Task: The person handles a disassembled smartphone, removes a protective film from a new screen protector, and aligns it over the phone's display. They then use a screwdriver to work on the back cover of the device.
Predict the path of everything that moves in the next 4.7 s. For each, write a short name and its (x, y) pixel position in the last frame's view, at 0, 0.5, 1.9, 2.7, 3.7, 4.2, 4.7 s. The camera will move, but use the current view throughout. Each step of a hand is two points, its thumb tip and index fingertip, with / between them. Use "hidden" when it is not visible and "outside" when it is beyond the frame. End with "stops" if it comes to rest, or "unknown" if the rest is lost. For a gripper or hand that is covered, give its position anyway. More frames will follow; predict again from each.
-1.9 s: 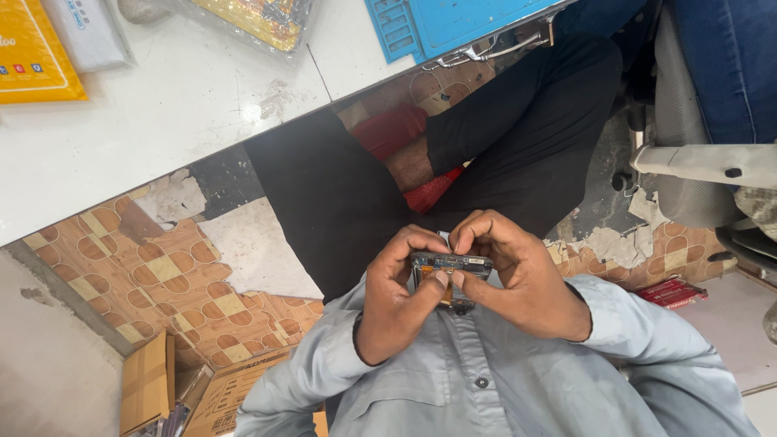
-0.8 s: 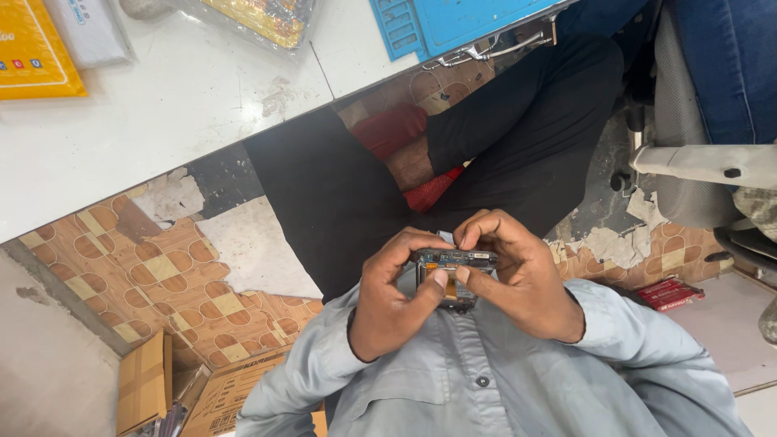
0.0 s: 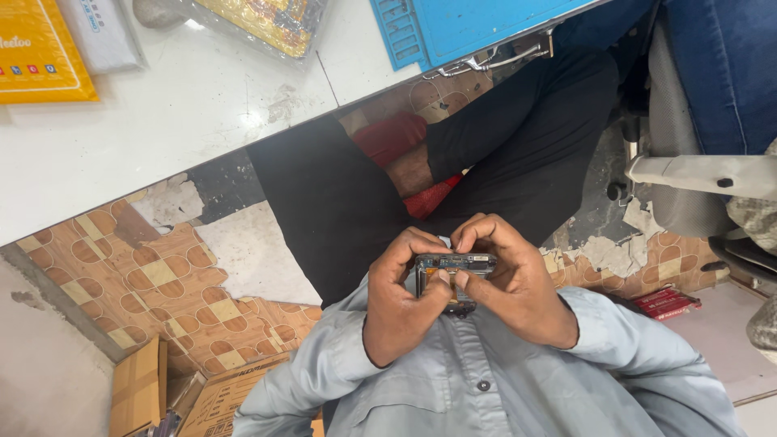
disassembled smartphone with printed screen film: (453, 278) (454, 275) (458, 278) (465, 298) (459, 300) (451, 272) (449, 272)
left hand: (442, 275)/(446, 257) (444, 274)/(448, 256) (453, 280)/(448, 248) (461, 307)/(457, 282) (458, 309)/(449, 285) (451, 263)/(448, 240) (442, 257)/(444, 237)
right hand: (459, 277)/(461, 251) (459, 275)/(462, 247) (464, 279)/(466, 254) (479, 312)/(475, 284) (469, 311)/(470, 287) (465, 270)/(459, 234) (459, 267)/(450, 233)

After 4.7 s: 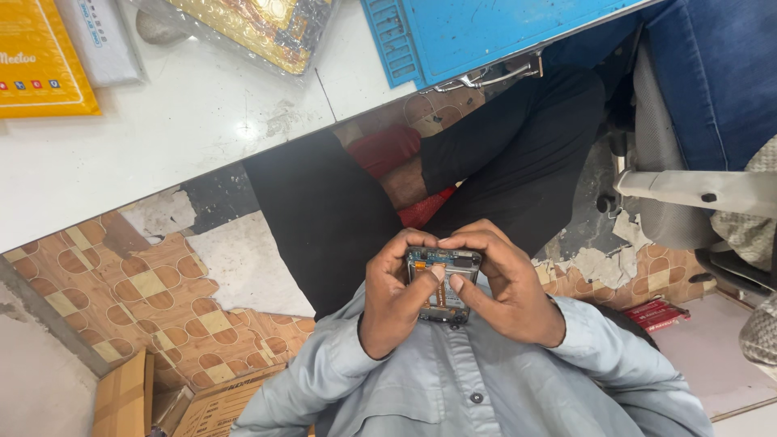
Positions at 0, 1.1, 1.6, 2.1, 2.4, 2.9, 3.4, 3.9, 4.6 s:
disassembled smartphone with printed screen film: (443, 284) (483, 237) (496, 241) (486, 247) (483, 249) (478, 250) (437, 224) (417, 238) (416, 260)
left hand: (436, 269)/(439, 249) (435, 273)/(442, 230) (461, 264)/(482, 260) (475, 287)/(490, 286) (473, 287)/(495, 287) (473, 287)/(485, 294) (444, 236)/(434, 212) (416, 251)/(408, 231) (388, 289)/(405, 263)
right hand: (453, 279)/(444, 246) (509, 214)/(508, 170) (538, 200)/(516, 147) (520, 201)/(497, 155) (513, 203)/(490, 157) (505, 203)/(481, 162) (517, 243)/(483, 183) (473, 239)/(478, 220) (462, 257)/(465, 239)

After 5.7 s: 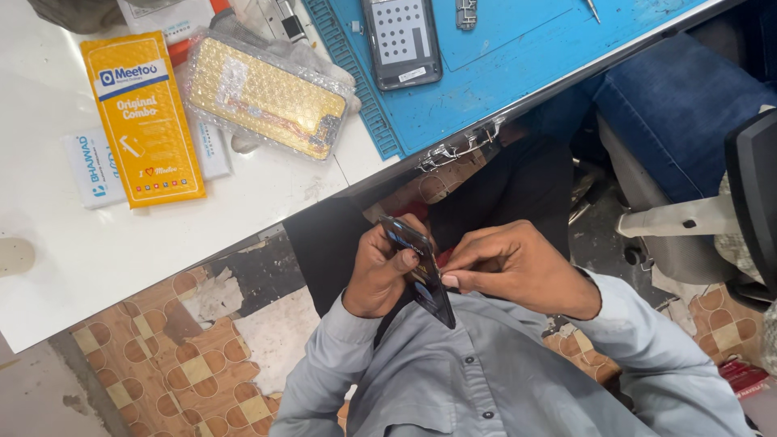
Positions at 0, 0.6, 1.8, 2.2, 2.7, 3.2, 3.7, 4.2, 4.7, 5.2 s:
disassembled smartphone with printed screen film: (420, 271) (419, 272) (418, 272) (419, 272) (419, 273) (422, 267) (422, 267) (423, 270) (419, 237) (428, 202)
left hand: (413, 253)/(420, 248) (418, 253)/(421, 246) (417, 253)/(421, 245) (418, 252)/(421, 246) (421, 256)/(423, 249) (421, 244)/(425, 232) (421, 244)/(425, 232) (420, 246)/(425, 232) (410, 207)/(414, 199) (367, 193)/(430, 161)
right hand: (451, 283)/(444, 281) (454, 284)/(444, 281) (453, 282)/(444, 279) (453, 283)/(443, 280) (454, 287)/(447, 283) (455, 272)/(446, 270) (457, 272)/(448, 270) (455, 277)/(445, 273) (444, 256)/(441, 255) (454, 215)/(436, 212)

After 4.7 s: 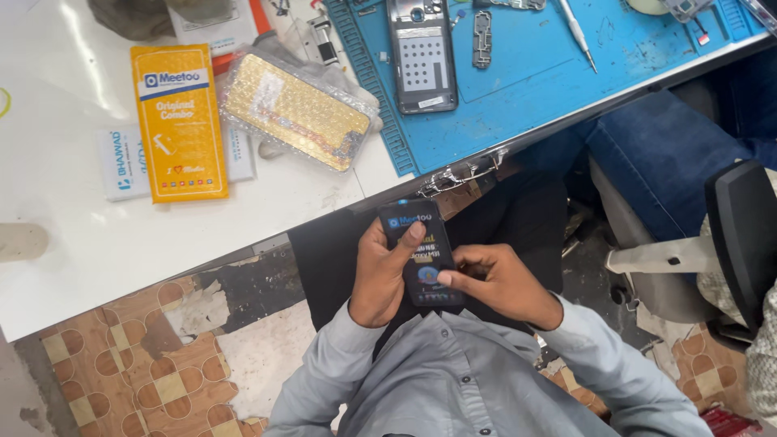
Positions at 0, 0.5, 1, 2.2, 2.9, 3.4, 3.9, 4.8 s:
disassembled smartphone with printed screen film: (421, 256) (434, 223) (439, 199) (489, 263) (459, 239) (467, 254) (462, 222) (501, 106)
left hand: (417, 226)/(420, 220) (379, 209)/(439, 185) (391, 174)/(458, 170) (446, 245)/(505, 217) (430, 234)/(477, 200) (436, 243)/(481, 220) (436, 182)/(496, 203) (484, 50)/(535, 79)
right hand: (444, 277)/(440, 276) (457, 238)/(439, 233) (522, 156)/(498, 170) (514, 218)/(499, 207) (461, 194)/(459, 196) (504, 213)/(488, 187) (646, 59)/outside (687, 14)/(682, 30)

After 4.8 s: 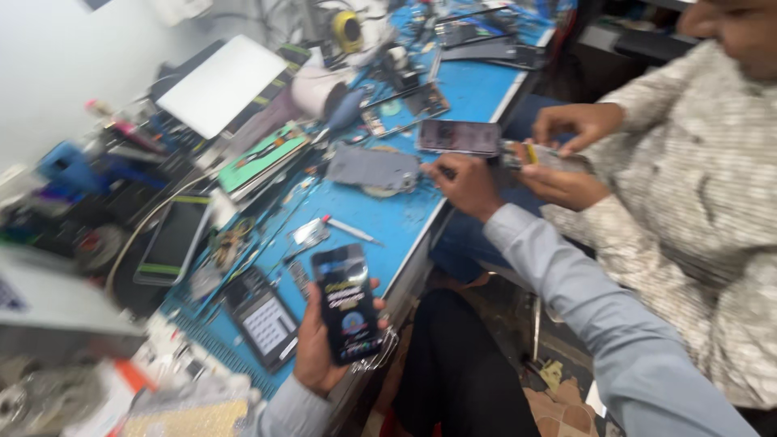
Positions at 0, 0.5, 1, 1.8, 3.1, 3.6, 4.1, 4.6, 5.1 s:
disassembled smartphone with printed screen film: (347, 305) (349, 303) (348, 305) (347, 308) outside outside outside outside outside
left hand: (307, 284)/(359, 270) (305, 287)/(351, 269) (305, 287)/(351, 270) (304, 277)/(350, 261) outside/(331, 410) outside/(332, 398) unknown
right hand: (424, 169)/(434, 172) (421, 175)/(432, 175) (422, 179)/(432, 179) (419, 181)/(426, 173) (293, 132)/(296, 118) outside/(484, 33) (414, 82)/(436, 39) (346, 42)/(292, 44) (363, 127)/(342, 138)

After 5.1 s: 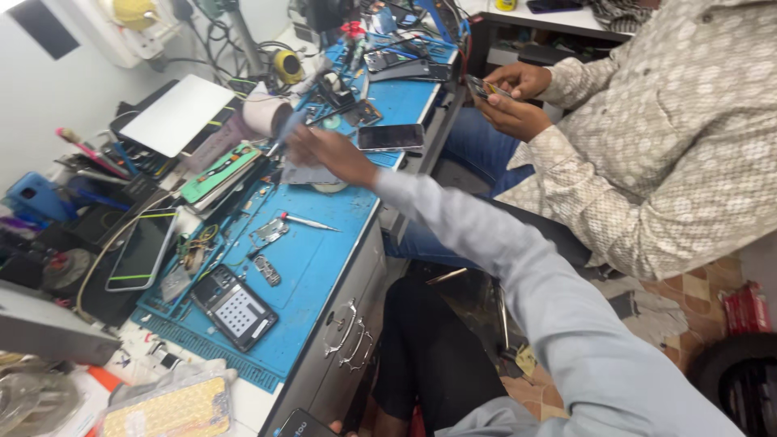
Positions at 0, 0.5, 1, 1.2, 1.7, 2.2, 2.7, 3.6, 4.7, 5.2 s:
disassembled smartphone with printed screen film: (306, 426) (333, 420) (324, 343) (322, 287) (321, 282) stops
grey phone back cover: (306, 174) (306, 174) (306, 174) (306, 174) (306, 174) (306, 174) (306, 174) (342, 265) (392, 420) (391, 416)
left hand: outside/(305, 388) outside/(313, 383) (306, 423)/(330, 367) (329, 414)/(356, 367) (363, 401)/(391, 371) (358, 400)/(388, 372) (358, 397)/(387, 370) (346, 407)/(390, 373) (382, 419)/(395, 388) (388, 413)/(396, 385)
right hand: (303, 133)/(289, 150) (369, 413)/(361, 422) (361, 342)/(351, 353) (353, 292)/(348, 305) (349, 284)/(344, 297) (349, 281)/(347, 298) (364, 225)/(369, 247) (385, 234)/(380, 234) (391, 255)/(392, 231) (403, 257)/(404, 235)

